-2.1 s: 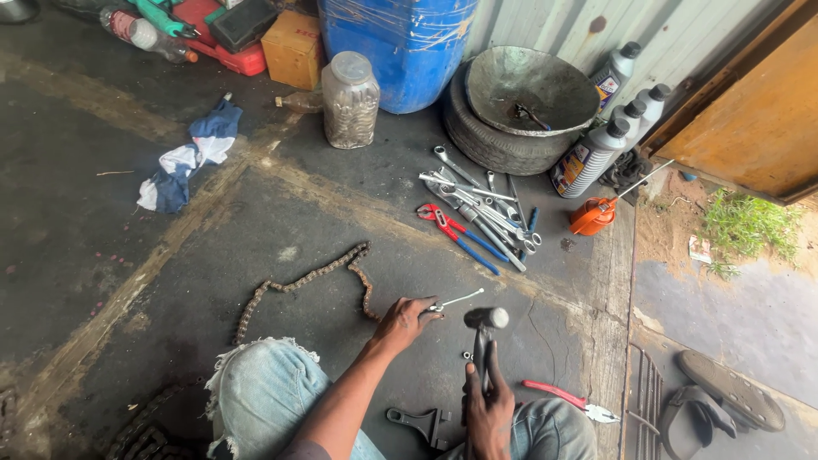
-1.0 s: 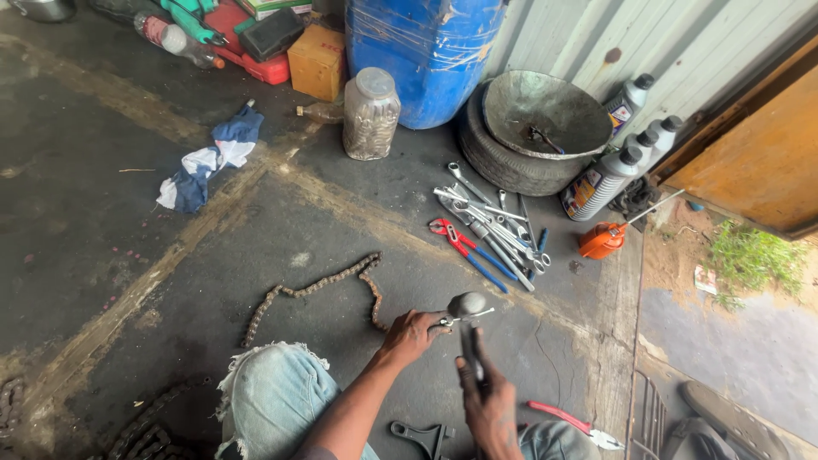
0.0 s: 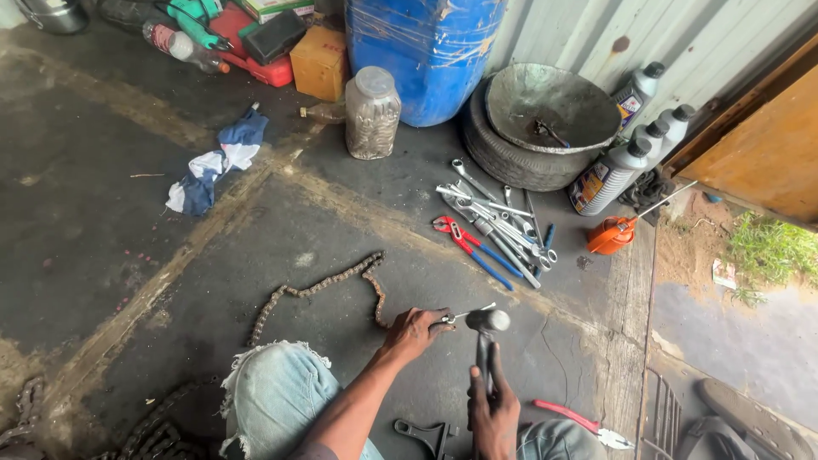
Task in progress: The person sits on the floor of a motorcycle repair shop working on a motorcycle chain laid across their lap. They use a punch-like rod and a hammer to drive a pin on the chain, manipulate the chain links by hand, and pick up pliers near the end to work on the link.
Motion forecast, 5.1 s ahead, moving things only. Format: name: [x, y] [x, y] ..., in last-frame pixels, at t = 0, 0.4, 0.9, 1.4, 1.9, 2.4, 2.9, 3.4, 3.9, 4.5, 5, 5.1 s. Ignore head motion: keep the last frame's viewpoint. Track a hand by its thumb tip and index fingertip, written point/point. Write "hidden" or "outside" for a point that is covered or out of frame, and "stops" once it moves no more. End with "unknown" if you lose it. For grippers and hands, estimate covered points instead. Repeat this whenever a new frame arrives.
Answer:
small steel sledge hammer: [484, 349] [465, 343] [499, 332] [468, 329] [476, 327] [477, 335] [454, 340] [464, 335] [424, 344] [473, 336] [509, 356] [509, 356]
silver T-handle punch tool: [458, 316] [480, 315] [462, 317] [455, 313] [457, 315] [451, 315] [465, 314] [449, 312] [347, 334] [419, 313] [460, 335] [453, 335]
rusty motorcycle chain: [343, 275] [342, 275] [342, 278] [338, 275] [343, 276] [342, 276] [342, 272] [342, 273] [235, 317] [307, 290] [349, 280] [344, 280]
left hand: [449, 325]/[451, 311] [450, 327]/[450, 313] [449, 326]/[446, 310] [448, 325]/[445, 311] [449, 328]/[445, 314] [441, 326]/[441, 309] [442, 322]/[437, 311] [445, 322]/[445, 307] [341, 353]/[341, 341] [411, 331]/[406, 320] [449, 342]/[450, 317] [439, 343]/[440, 318]
right hand: [474, 371]/[500, 345] [458, 365]/[480, 336] [486, 353]/[514, 318] [464, 351]/[482, 320] [468, 348]/[488, 317] [472, 359]/[489, 330] [451, 360]/[465, 332] [462, 357]/[478, 329] [415, 360]/[432, 347] [455, 350]/[476, 323] [468, 350]/[467, 325] [466, 348]/[466, 330]

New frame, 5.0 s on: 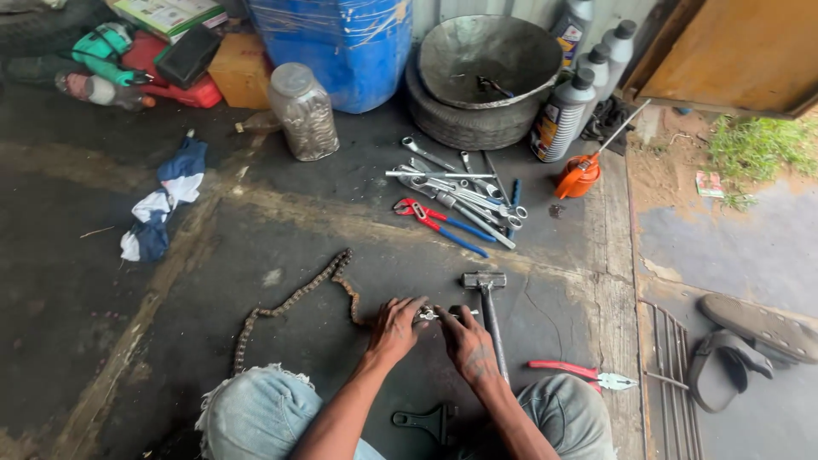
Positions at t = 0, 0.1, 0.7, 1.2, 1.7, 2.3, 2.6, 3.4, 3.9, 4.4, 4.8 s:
silver T-handle punch tool: [435, 314] [429, 315] [431, 320] [433, 314] [428, 336] [406, 399] stops
left hand: [426, 323]/[423, 298] [419, 326]/[415, 301] [425, 330]/[422, 316] [426, 331]/[422, 321] [420, 332]/[422, 311] [425, 328]/[421, 309] [424, 328]/[419, 309] [417, 317]/[414, 299] [417, 319]/[415, 303] [415, 317]/[414, 303] [422, 316]/[421, 303]
right hand: [443, 327]/[436, 303] [440, 326]/[437, 308] [449, 336]/[436, 312] [450, 328]/[445, 310] [443, 337]/[444, 325] [454, 363]/[452, 355] [461, 358]/[461, 352] [424, 330]/[429, 319] [423, 329]/[429, 321] [421, 325]/[430, 321] [424, 324]/[439, 307]

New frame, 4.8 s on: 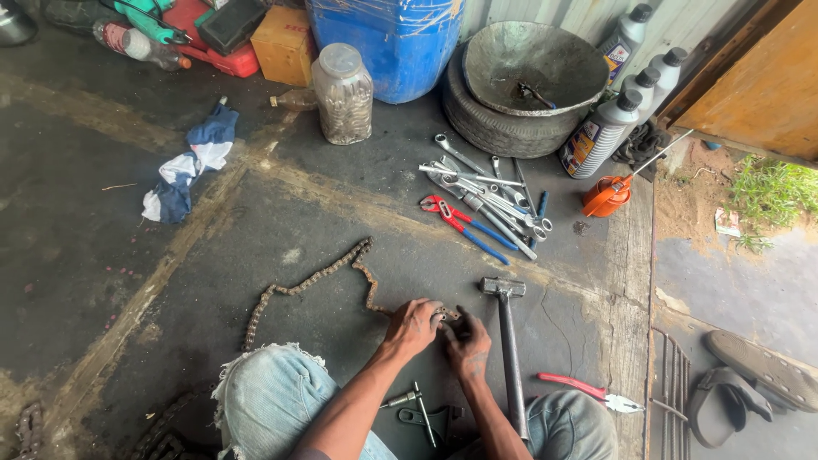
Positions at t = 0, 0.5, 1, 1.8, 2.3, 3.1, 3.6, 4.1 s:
silver T-handle punch tool: [415, 397] [415, 397] [415, 397] [415, 397] [410, 399] [414, 385] [442, 306] [441, 308]
right hand: [442, 323]/[458, 308] [458, 320]/[462, 310] [457, 322]/[460, 313] [457, 326]/[460, 316] [413, 391]/[430, 370] [413, 392]/[426, 378] [446, 306]/[450, 299] [445, 307]/[448, 302]

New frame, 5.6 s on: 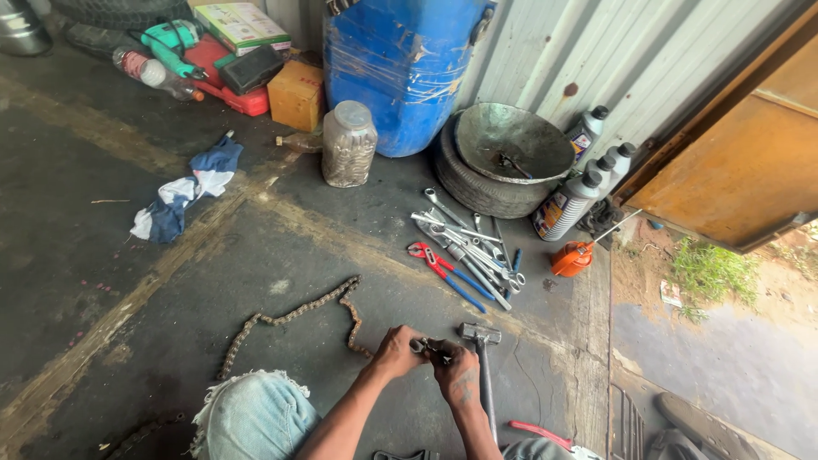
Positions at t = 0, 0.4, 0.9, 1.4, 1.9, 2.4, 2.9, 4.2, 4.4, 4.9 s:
small steel sledge hammer: [486, 379] [486, 373] [498, 361] [451, 373] [456, 373] [446, 372] [450, 373] [452, 374] [454, 370] [455, 360]
silver T-handle punch tool: [423, 346] [443, 354] [442, 349] [431, 347] [437, 344] [429, 344] [435, 347] [434, 338] stops
right hand: [429, 352]/[431, 344] [476, 373]/[499, 365] [474, 374]/[476, 383] [438, 416]/[467, 380] [440, 415]/[472, 383] [434, 417]/[461, 380] [439, 417]/[462, 388] [439, 400]/[460, 381] [440, 397]/[464, 374] [442, 387]/[469, 357]

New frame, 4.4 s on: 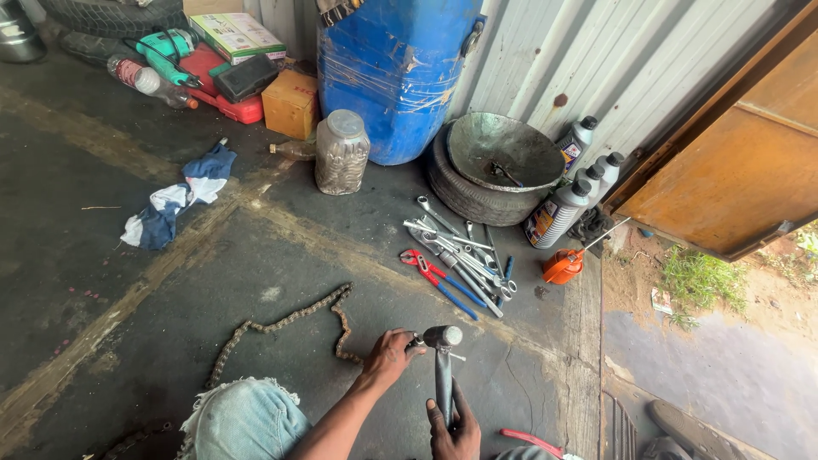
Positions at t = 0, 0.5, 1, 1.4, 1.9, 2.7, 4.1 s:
small steel sledge hammer: [444, 377] [444, 366] [448, 363] [447, 357] [444, 357] [442, 365] [435, 365]
right hand: [430, 404]/[454, 380] [431, 393]/[459, 364] [436, 390]/[463, 362] [434, 380]/[462, 351] [434, 385]/[460, 355] [429, 389]/[454, 361] [425, 390]/[448, 364]

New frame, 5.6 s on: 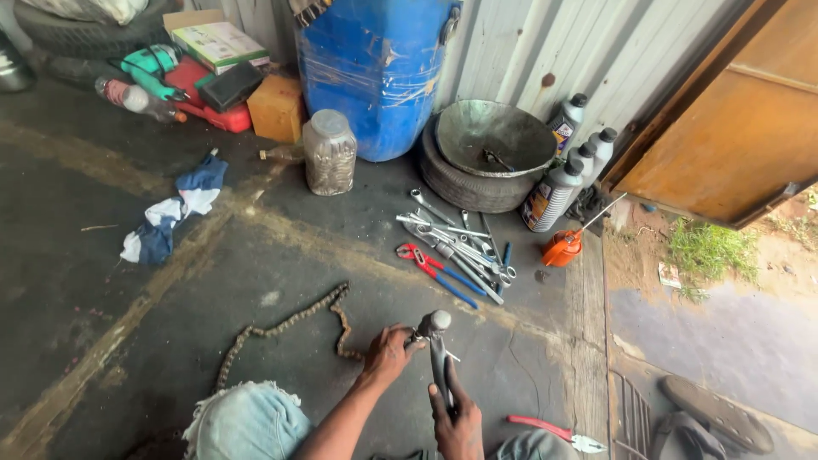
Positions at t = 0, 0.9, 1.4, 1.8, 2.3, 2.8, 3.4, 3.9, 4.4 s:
small steel sledge hammer: [438, 359] [455, 358] [481, 350] [491, 376] [490, 394] stops
left hand: [423, 350]/[411, 335] [425, 349]/[411, 340] [424, 350]/[413, 341] [424, 348]/[412, 341] [422, 345]/[406, 342] [422, 341]/[406, 349] [421, 332]/[413, 336] stops
right hand: [431, 387]/[451, 360] [446, 390]/[475, 358] [470, 371]/[495, 353] [480, 398]/[500, 372] [450, 411]/[446, 396] [440, 399]/[445, 398] [420, 361]/[426, 356] [414, 358]/[418, 347] [414, 356]/[420, 348]

